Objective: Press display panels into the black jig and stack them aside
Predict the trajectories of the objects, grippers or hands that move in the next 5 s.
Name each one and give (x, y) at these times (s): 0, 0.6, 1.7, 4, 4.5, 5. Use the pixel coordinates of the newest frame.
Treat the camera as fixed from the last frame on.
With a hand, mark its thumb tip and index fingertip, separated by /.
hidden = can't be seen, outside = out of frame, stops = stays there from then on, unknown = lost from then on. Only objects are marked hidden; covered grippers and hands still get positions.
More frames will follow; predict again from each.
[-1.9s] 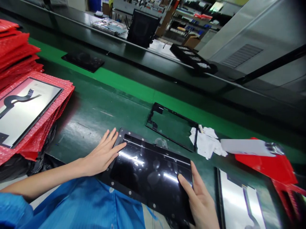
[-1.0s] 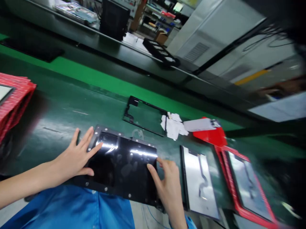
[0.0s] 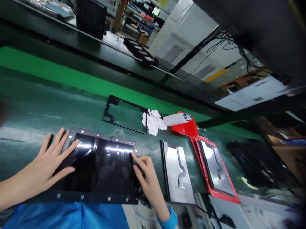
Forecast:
glossy black display panel: (97, 165) (103, 169) (100, 162) (43, 61) stops
black plastic bezel frame: (126, 114) (126, 114) (126, 114) (106, 161) (102, 163) (74, 147)
glossy black display panel with silver back: (178, 173) (178, 173) (178, 173) (184, 180) (154, 176) (120, 172)
left hand: (72, 163)/(78, 141) (61, 176)/(76, 148) (71, 186)/(66, 152) (67, 191)/(75, 175) (73, 192)/(79, 171) (62, 174)/(70, 162)
right hand: (137, 165)/(133, 151) (130, 182)/(131, 160) (118, 151)/(114, 137) (190, 206)/(188, 188) unknown

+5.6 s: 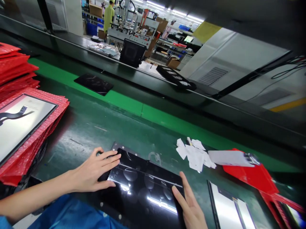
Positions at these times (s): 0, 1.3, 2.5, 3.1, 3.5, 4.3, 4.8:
glossy black display panel with silver back: (146, 194) (142, 199) (139, 189) (142, 186) (141, 186) (136, 185) (134, 189)
left hand: (112, 183)/(123, 160) (109, 170)/(122, 160) (120, 165)/(127, 146) (115, 166)/(123, 150) (102, 182)/(113, 164) (109, 197)/(111, 158) (106, 211)/(109, 157)
right hand: (176, 183)/(182, 172) (169, 185)/(181, 174) (184, 197)/(171, 176) (182, 203)/(169, 184) outside/(176, 196) (171, 196)/(167, 177) (151, 163)/(140, 149)

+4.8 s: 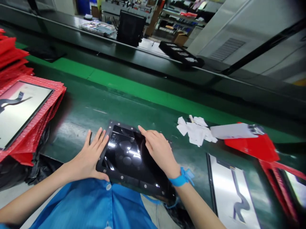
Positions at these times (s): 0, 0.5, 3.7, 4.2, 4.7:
glossy black display panel with silver back: (134, 160) (138, 157) (99, 71) hidden hidden
batch of silver-backed display panels: (22, 111) (22, 111) (12, 81) (89, 83) (91, 104)
left hand: (109, 179)/(109, 135) (111, 164)/(113, 141) outside/(8, 102) (22, 103)/(51, 86) (54, 88)/(63, 76)
right hand: (150, 139)/(140, 127) (153, 140)/(150, 129) (58, 111)/(53, 109) (101, 81)/(109, 73) (102, 98)/(106, 87)

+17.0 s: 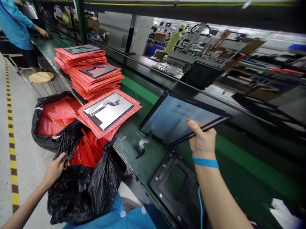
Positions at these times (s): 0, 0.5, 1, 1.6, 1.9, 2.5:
batch of silver-backed display panels: (179, 120) (162, 131) (152, 133) (138, 135) stops
left hand: (66, 159)/(68, 158) (66, 160)/(71, 156) (64, 159)/(67, 159) (58, 159)/(59, 163) (54, 165)/(56, 171) (46, 168)/(50, 173)
right hand: (187, 121)/(192, 119) (176, 121)/(175, 123) unknown

